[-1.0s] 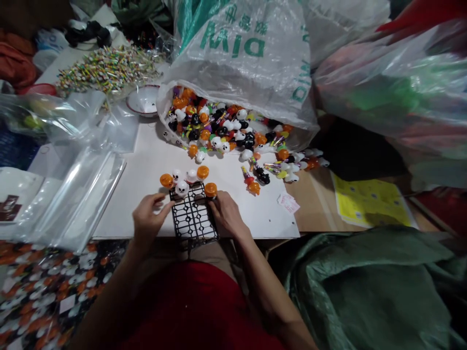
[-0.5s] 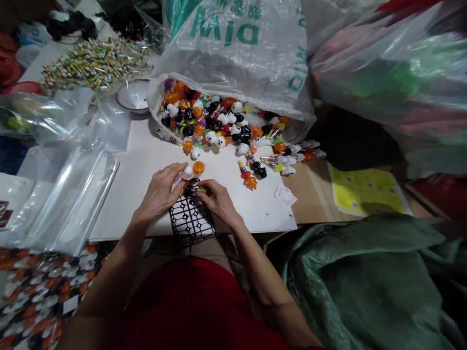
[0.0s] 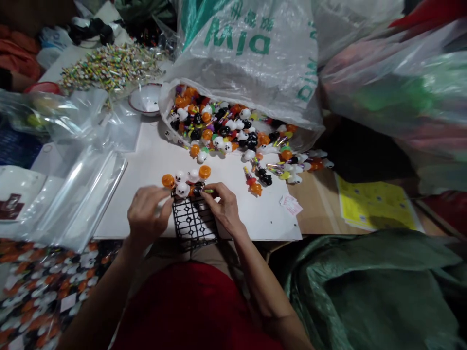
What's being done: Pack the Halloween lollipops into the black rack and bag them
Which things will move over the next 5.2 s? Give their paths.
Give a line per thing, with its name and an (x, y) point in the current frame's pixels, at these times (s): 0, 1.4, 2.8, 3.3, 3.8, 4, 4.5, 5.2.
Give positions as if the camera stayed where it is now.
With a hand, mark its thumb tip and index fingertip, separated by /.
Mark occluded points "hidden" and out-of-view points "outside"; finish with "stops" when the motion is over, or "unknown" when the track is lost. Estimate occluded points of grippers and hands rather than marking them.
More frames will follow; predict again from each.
orange pumpkin lollipop: (194, 191) (161, 206) hidden (163, 206) (166, 196) (163, 199) (164, 202) (159, 203)
orange lollipop with red collar: (255, 188) (255, 188) (255, 188) (255, 188) (227, 191) (172, 213) (166, 217) (162, 204)
left hand: (164, 196)/(165, 193) (151, 215)/(151, 215) unknown
right hand: (201, 193)/(201, 192) (200, 206)/(196, 206) (200, 210)/(196, 211) (210, 203)/(207, 201) (224, 182)/(223, 180) (193, 208)/(187, 205) (184, 214)/(175, 205) (183, 212)/(171, 206)

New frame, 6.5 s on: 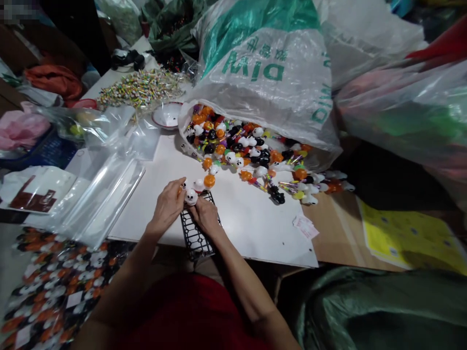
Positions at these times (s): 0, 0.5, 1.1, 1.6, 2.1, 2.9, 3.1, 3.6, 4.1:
orange lollipop with red collar: (246, 176) (246, 176) (246, 176) (245, 187) (196, 203) (207, 189) (215, 186) (222, 197) (228, 207)
white ghost lollipop: (191, 197) (205, 199) hidden hidden hidden hidden hidden hidden hidden
white lollipop with green collar: (215, 168) (215, 168) (215, 168) (215, 168) (215, 168) (215, 168) (215, 168) (233, 182) (204, 200)
left hand: (184, 189)/(187, 179) (182, 187)/(184, 176) (189, 202)/(191, 196) (188, 197)/(190, 196) (188, 196)/(191, 194) (194, 198)/(191, 191) (200, 192)/(194, 178) (199, 194)/(204, 183) (205, 204)/(207, 186)
right hand: (189, 204)/(190, 205) (206, 210)/(206, 209) (193, 208)/(187, 201) (224, 194)/(226, 193) (193, 208)/(191, 206) (222, 185)/(221, 186) (231, 156)/(230, 152) (232, 188)/(236, 184) (206, 205)/(206, 201)

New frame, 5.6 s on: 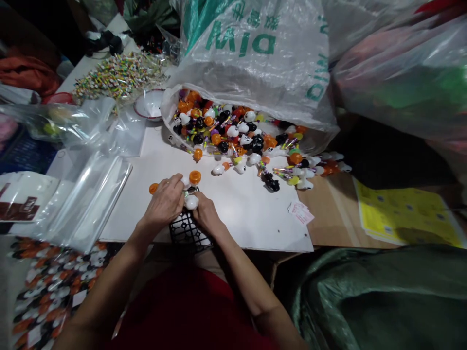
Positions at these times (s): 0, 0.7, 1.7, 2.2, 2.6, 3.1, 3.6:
white ghost lollipop: hidden hidden (230, 162) (230, 162) (230, 162) (230, 162) (215, 190)
left hand: (179, 191)/(184, 187) (191, 185)/(189, 169) (195, 192)/(195, 191) (196, 191)/(194, 191) (192, 190)/(193, 191) (196, 189)/(192, 190) (195, 189)/(192, 189)
right hand: (191, 202)/(186, 200) (227, 171)/(224, 169) (214, 200)/(207, 195) unknown

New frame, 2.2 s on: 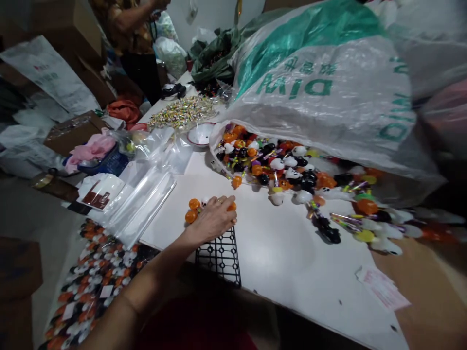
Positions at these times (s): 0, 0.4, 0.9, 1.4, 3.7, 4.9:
white ghost lollipop: (277, 197) (277, 197) (276, 197) (257, 225) (246, 217) (246, 217)
orange lollipop with purple collar: hidden hidden hidden hidden (266, 232) (218, 232)

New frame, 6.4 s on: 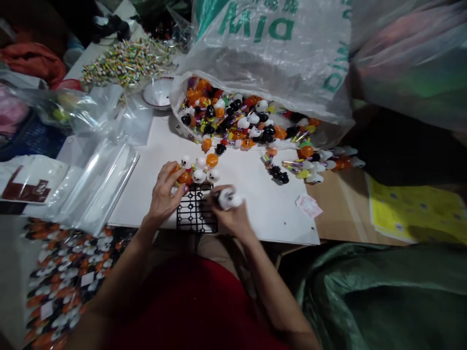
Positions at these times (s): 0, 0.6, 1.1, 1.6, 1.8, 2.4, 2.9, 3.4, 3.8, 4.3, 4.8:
black plastic rack: (197, 207) (195, 207) (201, 210) (197, 208) (193, 212) (197, 208) (192, 207) (188, 206) (195, 197) stops
white ghost lollipop: (229, 199) (182, 194) (189, 191) hidden hidden hidden hidden hidden hidden hidden hidden
black lollipop with green collar: (279, 175) (279, 175) (273, 167) (207, 191) (199, 192) (193, 186) hidden hidden hidden hidden hidden
white ghost lollipop: hidden hidden hidden hidden hidden (268, 176) (219, 199) (190, 188) (198, 174) (193, 176) (193, 176)
black lollipop: hidden hidden hidden hidden hidden hidden hidden hidden (270, 128) (258, 165) (248, 170)
white ghost lollipop: hidden hidden hidden hidden hidden hidden hidden hidden hidden (242, 117) (216, 177)
left hand: (182, 183)/(186, 170) (183, 186)/(187, 172) (192, 190)/(190, 167) (201, 185)/(203, 165) (202, 191)/(205, 172) (196, 185)/(198, 180) (193, 181)/(195, 176) (197, 184)/(195, 172) (204, 178)/(197, 166) (236, 125)/(241, 122) (221, 177)/(217, 173)
right hand: (213, 196)/(213, 191) (190, 199)/(186, 193) (272, 166)/(273, 162) (202, 191)/(201, 189) (198, 193)/(195, 188) (252, 171)/(253, 167) (210, 194)/(211, 194) (194, 193)/(193, 189) (255, 148)/(251, 146) (258, 168)/(261, 164) (248, 170)/(246, 169)

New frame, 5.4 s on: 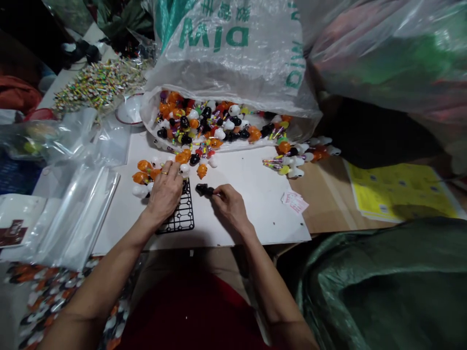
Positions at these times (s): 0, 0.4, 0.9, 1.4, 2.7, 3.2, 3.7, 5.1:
black plastic rack: (175, 206) (175, 203) (176, 207) (186, 211) (178, 212) (178, 212) (182, 216) (174, 206)
black lollipop: (204, 191) (212, 175) (189, 191) hidden (189, 187) stops
white lollipop with black collar: hidden hidden hidden hidden (137, 199) (149, 206) (161, 213) (154, 203)
white lollipop with red collar: hidden hidden hidden hidden (213, 207) (201, 211) (179, 218) (168, 198)
left hand: (178, 182)/(185, 178) (178, 182)/(186, 177) (177, 182)/(183, 180) (208, 185)/(206, 170) (134, 211)/(135, 212) unknown
right hand: (215, 195)/(212, 194) (199, 190)/(201, 192) (190, 194)/(186, 190) (209, 184)/(208, 186) (194, 215)/(193, 210) (189, 219)/(189, 213) (180, 212)/(175, 207) (182, 200)/(179, 199)

